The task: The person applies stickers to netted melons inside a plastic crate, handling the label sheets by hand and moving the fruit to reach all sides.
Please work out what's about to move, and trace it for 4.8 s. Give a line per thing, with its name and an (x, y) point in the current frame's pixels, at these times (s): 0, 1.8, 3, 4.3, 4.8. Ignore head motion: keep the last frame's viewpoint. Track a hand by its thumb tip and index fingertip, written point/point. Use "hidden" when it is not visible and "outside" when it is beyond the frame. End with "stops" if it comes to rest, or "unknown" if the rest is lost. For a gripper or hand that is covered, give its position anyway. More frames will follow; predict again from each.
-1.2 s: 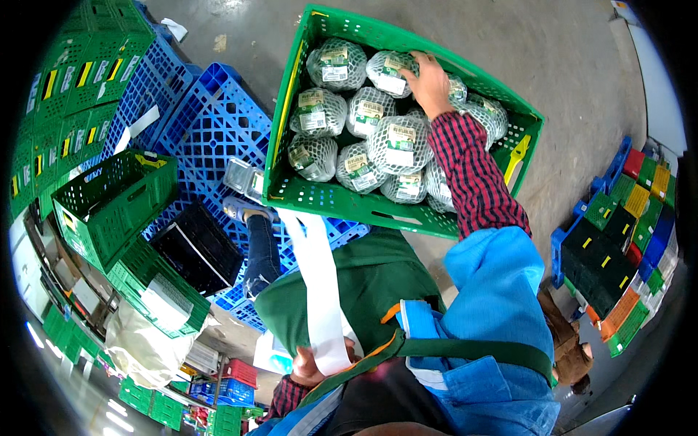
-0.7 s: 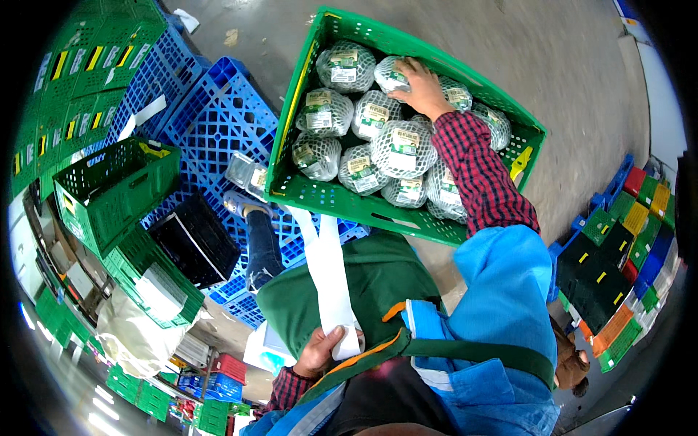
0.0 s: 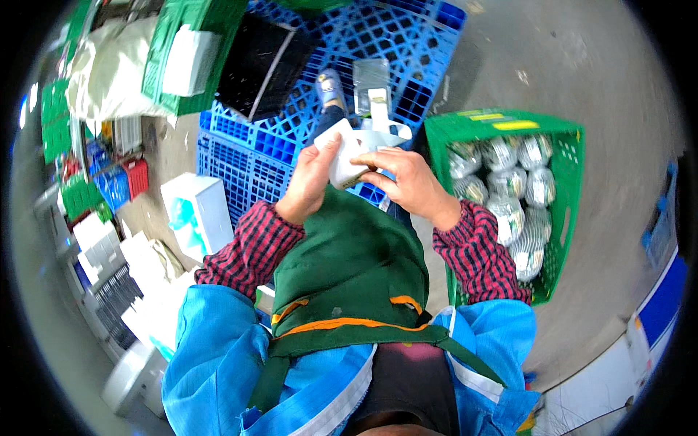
green crate of netted melons: (507, 202) (507, 202) (490, 213) hidden hidden
long white label strip: (347, 150) (317, 28) (264, 229) stops
left hand: (334, 137)/(352, 138) outside (494, 148)/(486, 116) unknown
right hand: (367, 180)/(359, 158) (406, 203)/(409, 196) (528, 315)/(528, 309) unknown

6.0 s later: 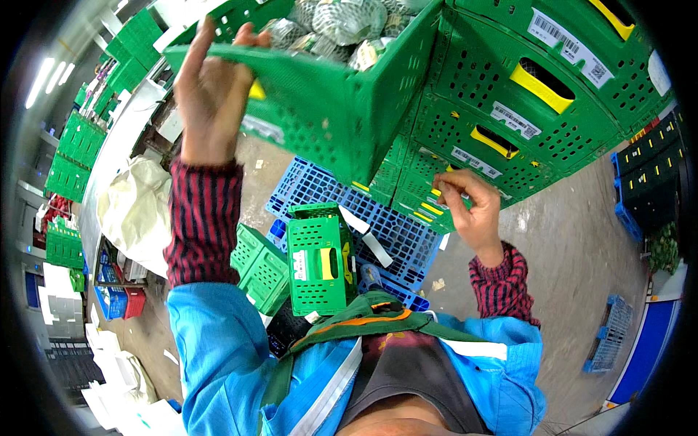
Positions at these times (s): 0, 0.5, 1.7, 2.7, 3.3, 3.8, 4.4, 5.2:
green crate of netted melons: (322, 71) (365, 40) hidden hidden hidden hidden hidden hidden
green crate of netted melons: hidden hidden hidden (423, 397) (423, 397) (423, 397) (423, 398) (391, 407)
melon in white foam net: hidden hidden hidden (418, 402) (418, 402) (418, 402) (418, 402) (400, 426)
left hand: (204, 34)/(229, 23) outside (278, 274)/(279, 277) (291, 343)/(293, 338) (340, 346)/(340, 343) (334, 358)/(333, 355) (409, 374)/(409, 365) (380, 396)/(376, 384)
right hand: (445, 186)/(439, 179) (422, 108)/(416, 103) (368, 74)/(372, 51) (363, 398)/(364, 395) (366, 423)/(367, 421) (387, 426)/(388, 423) (412, 435)/outside outside

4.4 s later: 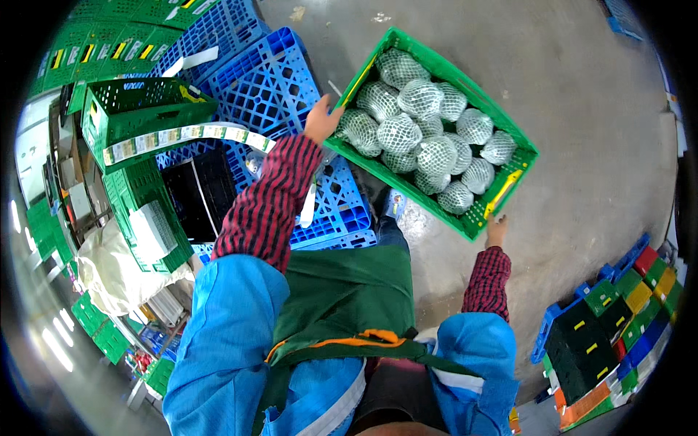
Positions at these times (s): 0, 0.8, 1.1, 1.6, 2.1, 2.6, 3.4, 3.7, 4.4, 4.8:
green crate of netted melons: (429, 133) (295, 169) (103, 209) (49, 158) (88, 128) (121, 108) (77, 126) stops
long white label strip: (191, 133) (191, 133) (191, 133) (191, 133) (191, 133) (191, 133) (137, 135) (97, 148) (115, 218) (105, 229)
melon in white foam net: (436, 156) (357, 200) (110, 255) (27, 163) (57, 133) (50, 131) stops
green and white sticker: hidden hidden hidden hidden hidden hidden (42, 173) hidden (36, 136) (44, 133)
left hand: (342, 107)/(331, 98) (184, 163)/(193, 152) (41, 281)/(48, 251) unknown
right hand: (489, 215)/(504, 215) (529, 208)/(520, 211) (594, 66)/(560, 96) unknown

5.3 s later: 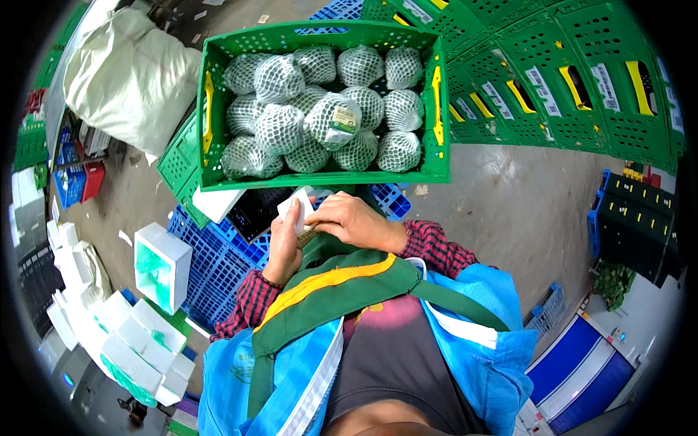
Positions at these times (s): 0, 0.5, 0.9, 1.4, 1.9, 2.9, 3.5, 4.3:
long white label strip: (298, 213) (264, 228) (305, 247) (301, 219) (273, 220) (296, 245) (289, 232) (307, 225)
green and white sticker: hidden (401, 87) (401, 68) stops
green and white sticker: hidden hidden hidden hidden (326, 157) (356, 64) stops
left hand: (294, 200)/(312, 200) (247, 206)/(268, 208) (302, 258)/(316, 258) (288, 195)/(307, 195) (234, 208)/(248, 199) (286, 254)/(302, 260) (276, 226)/(291, 224) (292, 207)/(312, 209)
right hand: (319, 233)/(309, 223) (411, 79)/(415, 73) (404, 79)/(405, 57) (319, 219)/(307, 211) (339, 147)/(336, 145) (411, 78)/(412, 63) (307, 237)/(292, 222) (321, 235)/(318, 230)

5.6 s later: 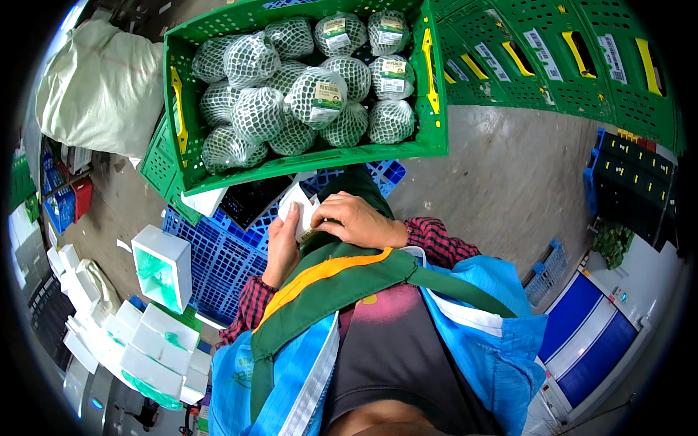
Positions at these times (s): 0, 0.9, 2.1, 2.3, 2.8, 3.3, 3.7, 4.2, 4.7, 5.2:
long white label strip: (298, 209) (298, 233) (291, 226) (304, 230) (299, 220) (276, 206) (299, 224) (301, 234) (307, 226) (290, 225)
melon in white foam net: (317, 97) (317, 97) (317, 97) (317, 97) (317, 97) (317, 97) (317, 97) (317, 97) (311, 89) (373, 42)
green and white sticker: (306, 231) (393, 123) stops
green and white sticker: hidden hidden hidden hidden hidden (334, 184) (351, 127) (346, 128) stops
left hand: (291, 206)/(306, 202) (275, 247)/(305, 236) (271, 231)/(295, 236) (281, 237)/(308, 241) (289, 224)/(301, 220) (242, 214)/(254, 207) (290, 230)/(308, 232) (287, 251)/(314, 243) (316, 266)/(325, 249) (278, 225)/(291, 220)
right hand: (321, 230)/(315, 223) (400, 121)/(400, 105) (360, 70)/(362, 60) (351, 72)/(350, 53) (331, 222)/(301, 200) (353, 170)/(349, 167) (358, 117)/(357, 107) (349, 141)/(354, 119) (315, 112)/(305, 62) (348, 83)/(339, 41)

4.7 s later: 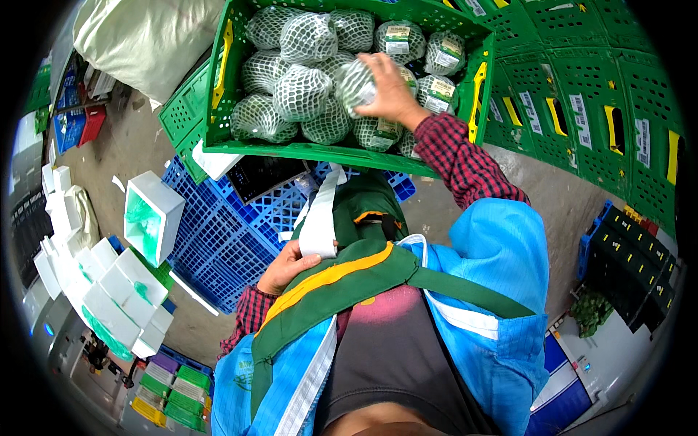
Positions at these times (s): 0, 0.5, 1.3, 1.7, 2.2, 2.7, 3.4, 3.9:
long white label strip: (321, 218) (302, 212) (268, 216) (275, 234) (271, 230) (238, 219) (256, 228) (245, 224)
melon in white foam net: (360, 86) (434, 60) (429, 66) stops
green and white sticker: hidden hidden (277, 148) (251, 117) (243, 124) (235, 124) stops
green and white sticker: hidden hidden hidden hidden hidden hidden (269, 75) (228, 88)
left hand: (320, 260)/(332, 246) (290, 209)/(304, 208) (228, 221)/(240, 208) (260, 241)/(290, 231) (266, 241)/(278, 232) (230, 216)/(243, 205) (236, 249)/(266, 236) (234, 222)/(249, 212)
right hand: (358, 109)/(363, 57) (398, 92)/(403, 49) (295, 119)/(292, 118) (256, 98)/(255, 90) (255, 127)/(245, 106) (257, 225)/(252, 222) (274, 65)/(275, 46) (236, 158)/(230, 143)

